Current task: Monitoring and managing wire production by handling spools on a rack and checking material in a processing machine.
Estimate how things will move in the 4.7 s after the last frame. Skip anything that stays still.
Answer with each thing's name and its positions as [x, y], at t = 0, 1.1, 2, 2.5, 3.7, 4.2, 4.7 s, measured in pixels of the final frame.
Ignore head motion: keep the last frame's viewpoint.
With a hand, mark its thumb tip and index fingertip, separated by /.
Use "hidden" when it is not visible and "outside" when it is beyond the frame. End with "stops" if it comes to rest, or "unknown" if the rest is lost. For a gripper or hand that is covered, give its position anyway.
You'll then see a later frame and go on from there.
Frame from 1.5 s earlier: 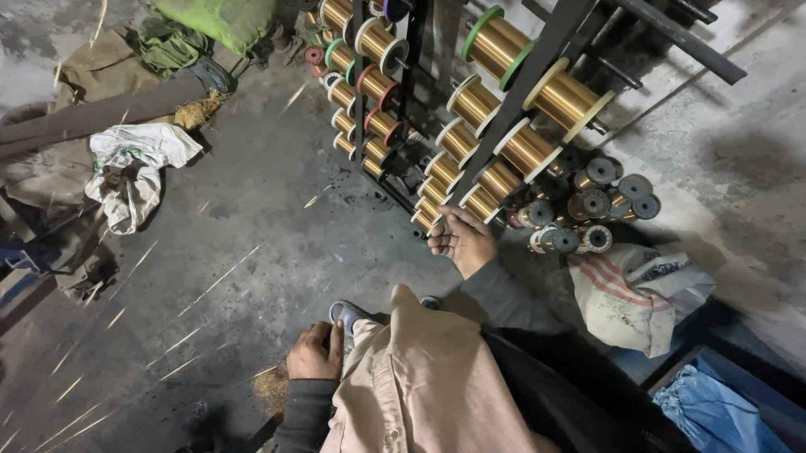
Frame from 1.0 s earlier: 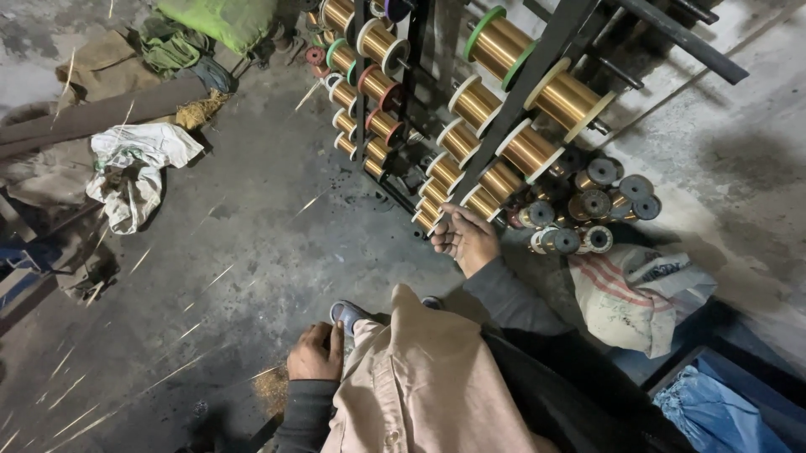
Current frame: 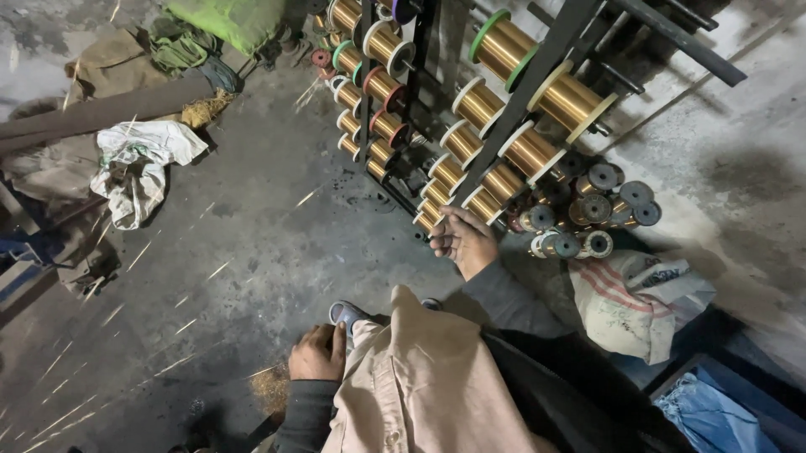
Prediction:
left hand: [341, 326]/[335, 342] [341, 322]/[338, 332] [339, 323]/[337, 327] [333, 326]/[330, 328] [317, 318]/[313, 318] [318, 317]/[307, 307] [317, 307]/[299, 290]
right hand: [452, 218]/[442, 210] [456, 213]/[449, 203] [467, 203]/[459, 194] [466, 213]/[457, 204] [429, 241]/[426, 224] [423, 231]/[415, 207] [421, 218]/[416, 190]

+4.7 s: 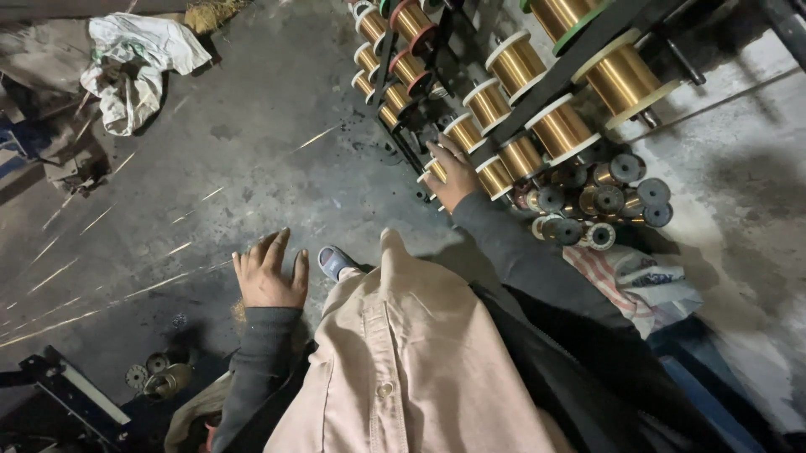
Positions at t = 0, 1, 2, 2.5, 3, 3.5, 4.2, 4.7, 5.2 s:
left hand: [303, 251]/[288, 230] [293, 252]/[279, 234] [315, 267]/[306, 257] [312, 264]/[306, 262] stops
right hand: [427, 176]/[428, 144] [421, 200]/[422, 196] [411, 222]/[411, 218] [422, 214]/[420, 210] [426, 209]/[423, 204] stops

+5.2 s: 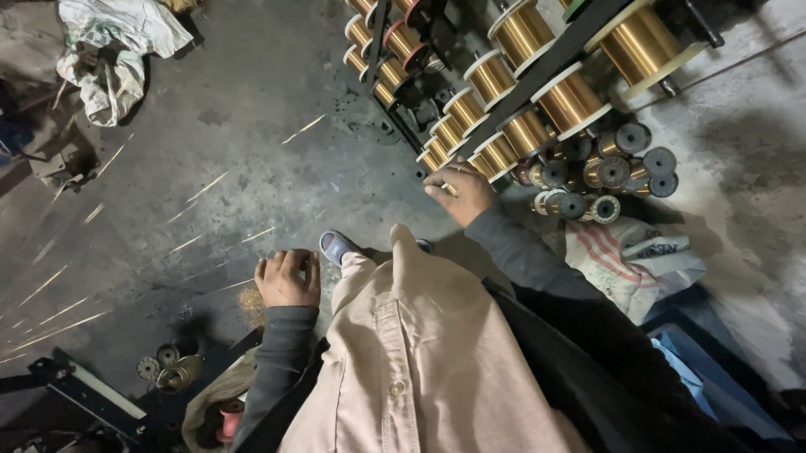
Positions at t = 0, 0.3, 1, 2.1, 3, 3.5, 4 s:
left hand: [314, 255]/[308, 258] [316, 253]/[310, 256] [315, 254]/[308, 257] [314, 257]/[308, 259] [316, 256]/[309, 259] [312, 248]/[309, 246] [322, 265]/[306, 241]
right hand: [428, 189]/[427, 183] [432, 188]/[431, 182] [431, 189]/[429, 182] [430, 188]/[428, 182] [427, 192]/[427, 188] [424, 191]/[422, 186] [402, 187]/[399, 182]

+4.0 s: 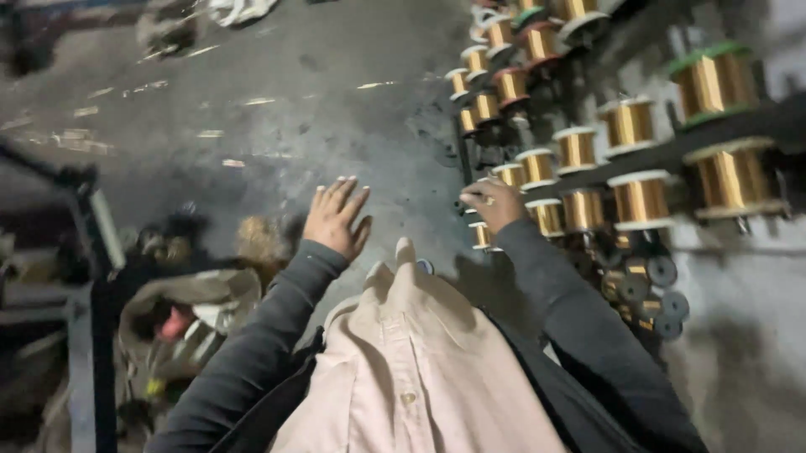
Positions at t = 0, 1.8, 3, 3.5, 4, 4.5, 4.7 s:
left hand: [366, 218]/[367, 189] outside outside unknown

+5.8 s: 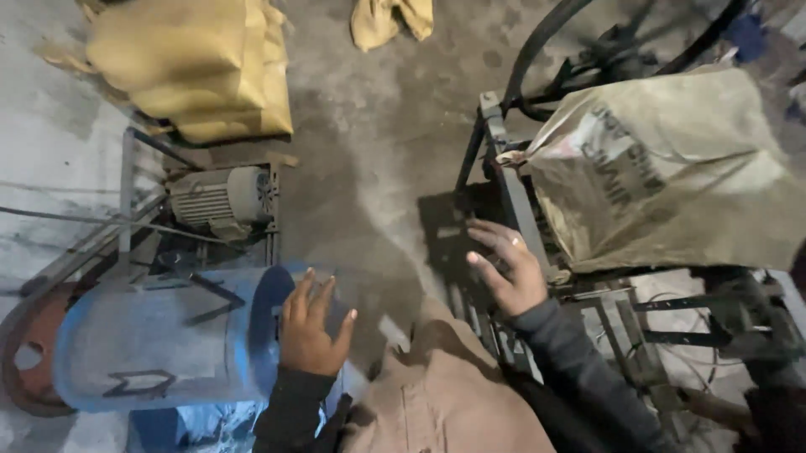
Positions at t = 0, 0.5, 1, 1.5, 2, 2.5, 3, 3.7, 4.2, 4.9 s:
left hand: [352, 314]/[333, 282] [359, 115]/[345, 89] outside outside outside outside outside outside outside outside
right hand: [473, 258]/[470, 235] [444, 94]/[456, 71] outside outside outside outside outside outside outside outside

